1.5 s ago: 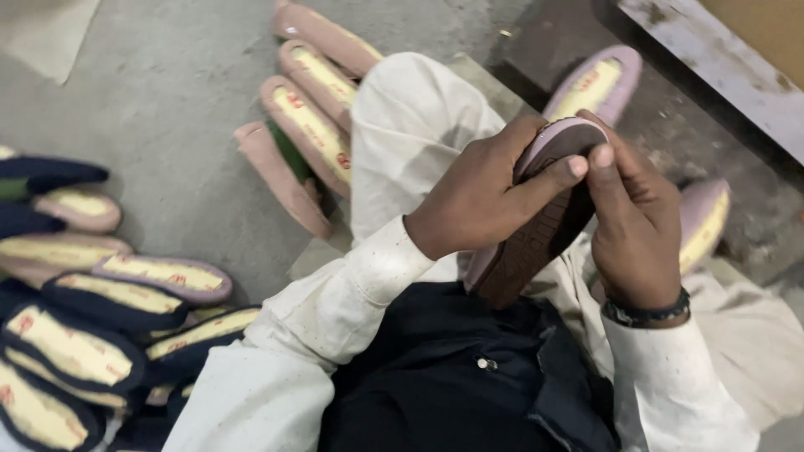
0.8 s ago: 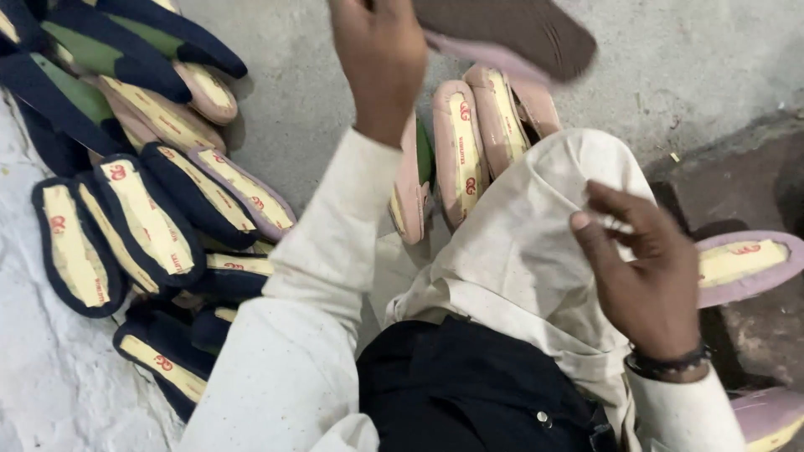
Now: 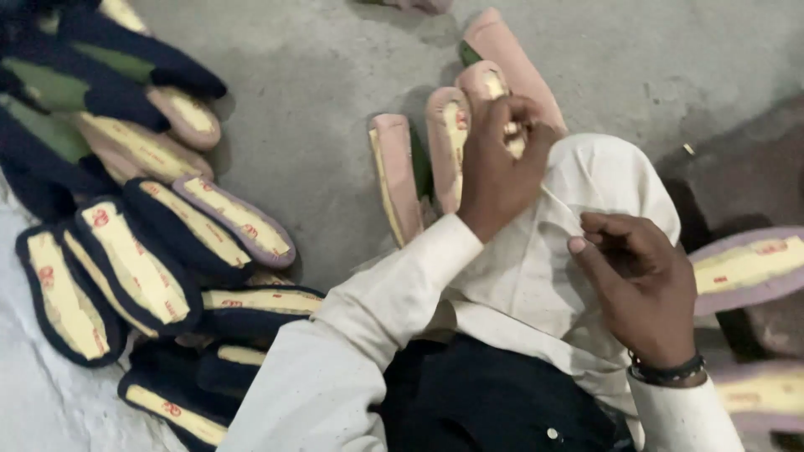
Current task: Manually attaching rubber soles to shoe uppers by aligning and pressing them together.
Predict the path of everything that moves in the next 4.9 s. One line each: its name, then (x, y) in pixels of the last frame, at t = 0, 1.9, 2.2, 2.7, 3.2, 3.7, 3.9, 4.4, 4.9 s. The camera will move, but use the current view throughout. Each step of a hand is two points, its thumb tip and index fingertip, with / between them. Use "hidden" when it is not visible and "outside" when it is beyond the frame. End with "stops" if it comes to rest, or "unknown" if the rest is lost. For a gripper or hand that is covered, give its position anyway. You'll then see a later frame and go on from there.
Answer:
lilac shoe upper: (760, 395) (760, 395) (760, 395) (760, 395) (774, 401) (759, 360) (732, 337) (704, 246) (752, 263)
brown rubber sole: hidden hidden hidden outside outside outside outside (803, 387) (799, 361)
left hand: (543, 127)/(536, 118) outside outside outside outside outside outside outside outside

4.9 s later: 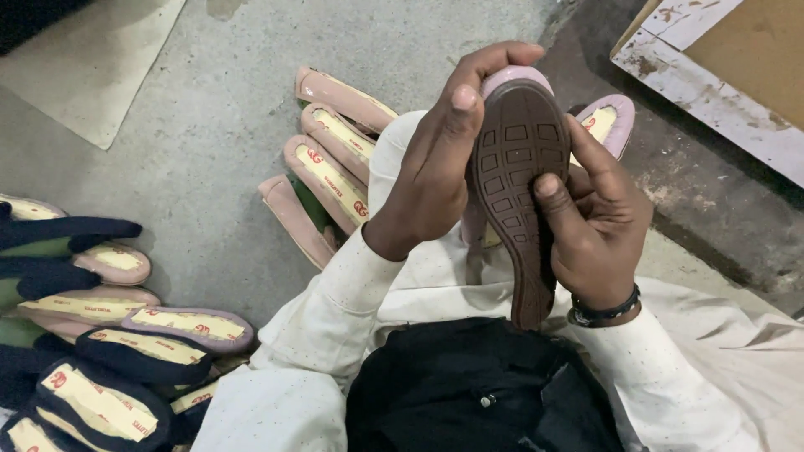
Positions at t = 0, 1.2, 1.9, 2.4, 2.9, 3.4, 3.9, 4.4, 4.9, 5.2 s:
lilac shoe upper: (502, 144) (505, 157) (483, 175) (386, 201) (485, 244) (471, 253) (466, 249) (505, 229) stops
brown rubber sole: (521, 195) (523, 196) (498, 217) (531, 196) (525, 254) (498, 252) (489, 250) (523, 253) (530, 269) (513, 244)
left hand: (466, 91)/(533, 54) (518, 105)/(539, 70) (480, 121)/(511, 97) (397, 205)/(375, 189) (477, 347)/(452, 256) (469, 339)/(445, 254) (467, 335)/(447, 252) (548, 267)/(537, 167) (541, 241)/(546, 178) (527, 153)/(553, 125)
right hand: (542, 181)/(572, 122) (539, 187)/(571, 129) (520, 206)/(540, 151) (578, 203)/(638, 143) (556, 216)/(596, 168) (520, 204)/(547, 165) (520, 191)/(530, 157) (531, 251)/(566, 230) (545, 251)/(571, 225) (552, 208)/(572, 149)

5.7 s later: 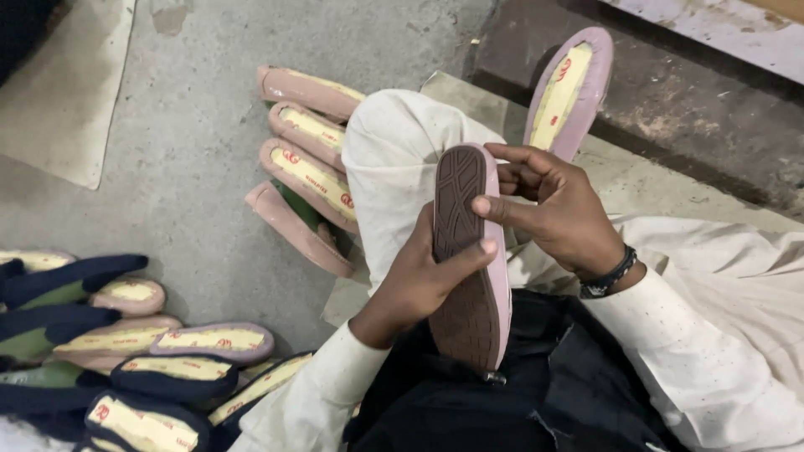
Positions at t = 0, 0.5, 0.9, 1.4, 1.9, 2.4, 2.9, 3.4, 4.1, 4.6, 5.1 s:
lilac shoe upper: (490, 251) (493, 251) (485, 197) (491, 207) (485, 195) (511, 204) (524, 216) (553, 222) (571, 238) (564, 244) (564, 191)
brown rubber sole: (462, 251) (465, 251) (456, 203) (466, 217) (463, 205) (496, 221) (504, 231) (530, 241) (563, 268) (579, 273) (562, 191)
left hand: (492, 248)/(470, 207) (501, 255)/(470, 204) (501, 256)/(468, 188) (497, 256)/(449, 192) (502, 256)/(456, 177) (482, 194)/(485, 128) (522, 230)/(490, 159) (540, 223)/(539, 162) (563, 171)/(568, 181) (588, 144)/(573, 186) (530, 43)/(517, 122)
right hand: (480, 207)/(482, 149) (478, 235)/(483, 152) (502, 310)/(513, 209) (499, 259)/(518, 236) (454, 122)/(472, 101) (538, 299)/(550, 250) (526, 263)/(546, 263) (536, 255)/(557, 178) (565, 205)/(576, 198) (613, 115)/(590, 171) (532, 312)/(559, 205)

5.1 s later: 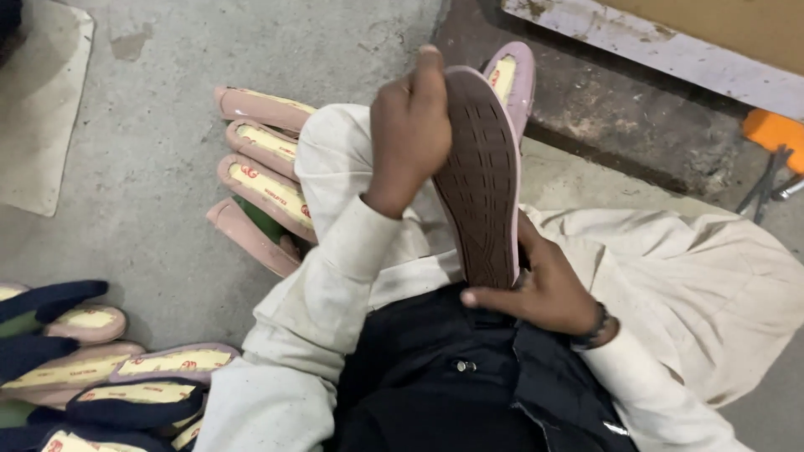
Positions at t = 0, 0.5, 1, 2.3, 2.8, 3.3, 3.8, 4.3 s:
lilac shoe upper: (482, 182) (499, 205) (510, 218) (502, 214) (505, 213) (417, 185) (165, 104) hidden
brown rubber sole: (481, 182) (498, 213) (514, 231) (506, 221) (510, 228) (430, 220) (160, 91) hidden
left hand: (433, 53)/(435, 123) (511, 192)/(501, 117) (525, 180)/(535, 165) (509, 164)/(522, 150) (529, 181)/(528, 179) (418, 178)/(419, 171) (122, 116)/(150, 135) (154, 89)/(147, 90)
right hand: (469, 297)/(485, 198) (528, 221)/(528, 170) (536, 181)/(531, 147) (554, 157)/(518, 136) (544, 170)/(520, 161) (460, 167)/(445, 142) (401, 161)/(409, 110) (390, 174)/(394, 139)

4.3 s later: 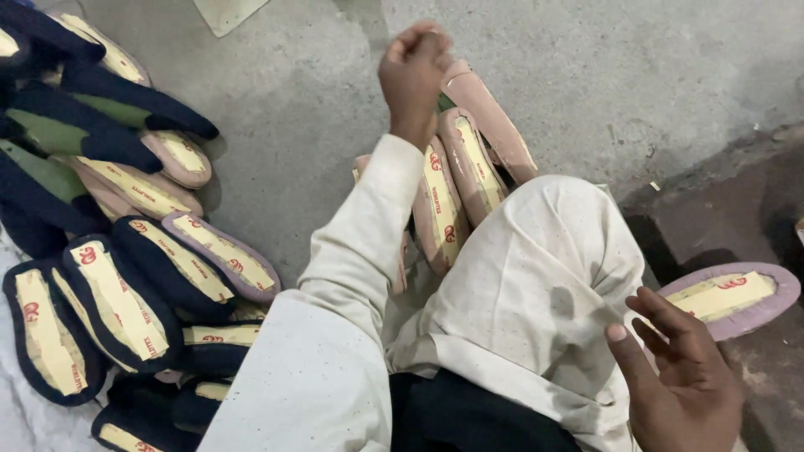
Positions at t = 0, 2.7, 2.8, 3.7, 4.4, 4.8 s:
lilac shoe upper: (722, 300) (722, 300) (722, 300) (788, 384) (763, 382) (738, 361)
brown rubber sole: hidden outside outside outside (645, 377) (693, 413)
left hand: (441, 36)/(432, 29) outside outside outside/(789, 281) (759, 327)/(800, 288) (791, 362)/outside

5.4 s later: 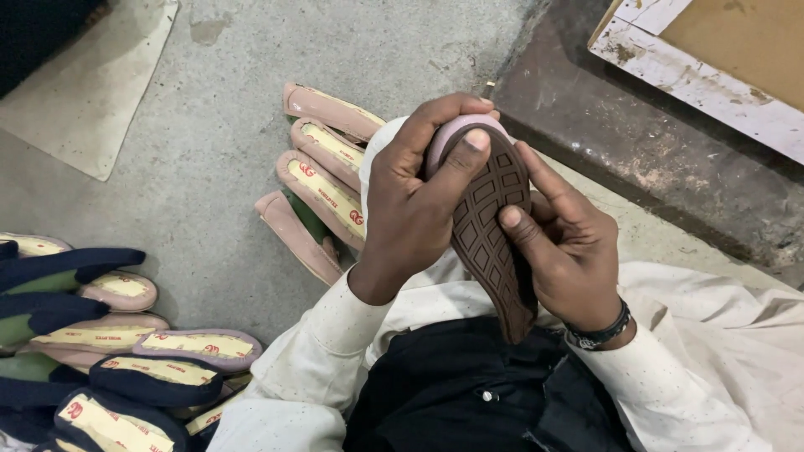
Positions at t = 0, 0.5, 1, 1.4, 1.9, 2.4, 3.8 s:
lilac shoe upper: (467, 163) (445, 186) (432, 188) (484, 240) (469, 240) (462, 241) (514, 218)
brown rubber sole: (492, 226) (471, 247) (447, 220) (542, 252) (496, 258) (480, 255) (500, 279)
left hand: (480, 138)/(490, 112) (467, 174)/(466, 135) (373, 155)/(374, 133) (473, 357)/(444, 259) (472, 347)/(436, 258) (465, 344)/(433, 259) (509, 222)/(522, 178)
right hand: (504, 214)/(524, 147) (483, 234)/(493, 173) (495, 279)/(495, 203) (570, 204)/(615, 150) (520, 208)/(543, 166) (500, 204)/(513, 162) (529, 245)/(571, 225)

